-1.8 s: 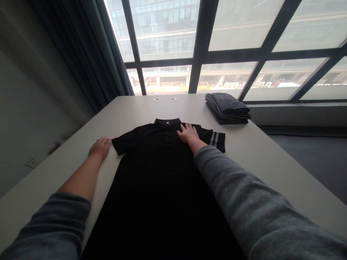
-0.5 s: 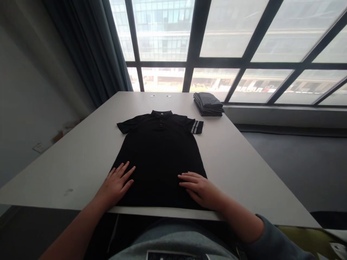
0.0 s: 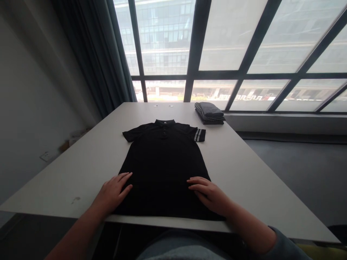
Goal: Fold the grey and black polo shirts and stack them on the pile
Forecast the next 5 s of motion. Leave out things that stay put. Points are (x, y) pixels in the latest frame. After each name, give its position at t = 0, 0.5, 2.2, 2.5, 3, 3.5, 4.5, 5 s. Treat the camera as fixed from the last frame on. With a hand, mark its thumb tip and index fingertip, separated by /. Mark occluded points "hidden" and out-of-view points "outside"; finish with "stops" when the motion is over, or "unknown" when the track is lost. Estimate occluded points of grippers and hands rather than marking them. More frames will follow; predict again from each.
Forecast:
left hand: (130, 184)/(132, 173) (116, 148)/(114, 145) (129, 144)/(129, 142) stops
right hand: (197, 190)/(188, 189) (203, 154)/(203, 148) (201, 135)/(199, 132) (201, 132)/(199, 128) (196, 133)/(198, 129) unknown

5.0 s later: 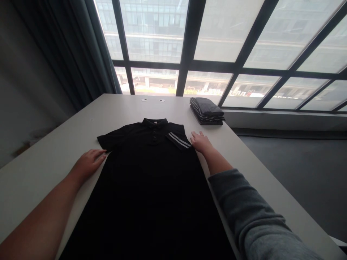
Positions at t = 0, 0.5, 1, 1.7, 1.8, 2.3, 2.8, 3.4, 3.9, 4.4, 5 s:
left hand: (105, 156)/(106, 151) (105, 155)/(106, 152) (105, 155)/(106, 151) (105, 156)/(106, 151) (105, 156)/(106, 151) (103, 149)/(103, 148) (114, 136)/(108, 133) (142, 142)/(142, 133) (134, 145)/(126, 141) (122, 164)/(119, 153) (139, 134)/(135, 129)
right hand: (189, 138)/(188, 133) (183, 137)/(181, 130) (179, 135)/(182, 127) (178, 138)/(181, 130) unknown

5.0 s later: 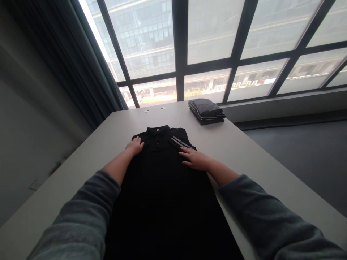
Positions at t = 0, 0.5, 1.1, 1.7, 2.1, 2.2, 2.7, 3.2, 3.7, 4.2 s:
black polo shirt: (164, 178) (164, 178) (164, 178) (164, 178) (164, 178) (164, 178) (164, 178) (157, 184) (151, 192) (158, 189)
left hand: (143, 143)/(140, 139) (142, 138)/(136, 135) (141, 145)/(140, 140) (120, 202)/(124, 186) (104, 241)/(110, 217) (99, 248)/(100, 224) outside outside outside outside
right hand: (183, 163)/(178, 152) (185, 162)/(179, 154) (184, 166)/(178, 154) (182, 195)/(170, 183) outside/(181, 230) outside/(185, 235) (150, 175)/(146, 173) (126, 151)/(127, 150) unknown

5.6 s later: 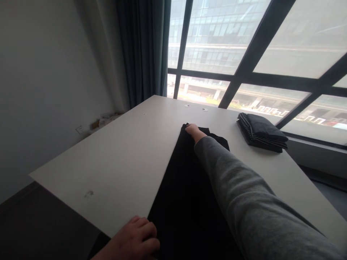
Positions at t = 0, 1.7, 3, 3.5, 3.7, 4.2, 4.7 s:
left hand: (155, 244)/(155, 248) (196, 249)/(210, 253) (205, 239)/(203, 248) (193, 257)/(208, 239) outside/(213, 255) outside outside
right hand: (182, 129)/(185, 127) (228, 140)/(224, 138) (214, 131)/(212, 131) (202, 138)/(204, 133) (203, 138)/(204, 132) (215, 208)/(203, 194) (225, 229)/(214, 223)

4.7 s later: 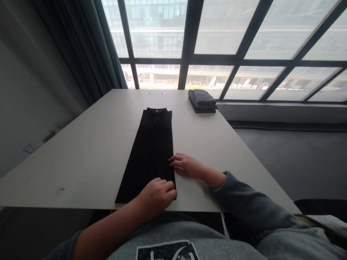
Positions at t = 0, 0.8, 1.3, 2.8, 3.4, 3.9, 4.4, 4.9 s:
black polo shirt: (152, 146) (152, 146) (153, 147) (154, 138) (155, 139) stops
left hand: (173, 194)/(171, 197) (120, 200)/(127, 193) (117, 192)/(130, 190) (149, 154)/(153, 148) (146, 175)/(155, 168) (136, 152)/(140, 143) (141, 128)/(141, 123) (146, 116)/(143, 110)
right hand: (176, 168)/(169, 167) (175, 205)/(161, 187) (172, 195)/(163, 191) (166, 153)/(160, 145) (167, 173)/(164, 156) (172, 158)/(169, 148) (169, 129)/(168, 124) (168, 115)/(166, 113)

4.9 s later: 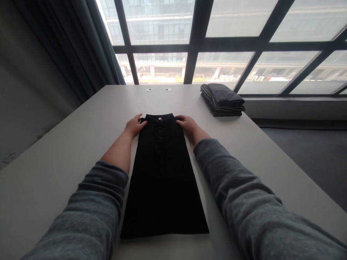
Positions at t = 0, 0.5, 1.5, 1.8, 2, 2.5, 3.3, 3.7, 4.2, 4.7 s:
black polo shirt: (163, 169) (163, 166) (162, 182) (162, 186) (162, 184) (163, 183) (161, 182) (162, 182) (162, 183) (160, 186)
left hand: (146, 123)/(142, 114) (148, 117)/(146, 113) (141, 136)/(142, 131) (140, 152)/(145, 149) (140, 155)/(146, 147) (141, 149)/(149, 144) (138, 142)/(136, 143) (146, 150)/(145, 144) (139, 151)/(150, 145) (137, 137)/(141, 135)
right hand: (177, 122)/(174, 118) (177, 117)/(175, 111) (186, 133)/(181, 128) (190, 144)/(182, 143) (191, 144)/(183, 141) (188, 141)/(183, 138) (185, 144)/(183, 142) (185, 147)/(182, 143) (183, 144)/(173, 140) (185, 137)/(178, 133)

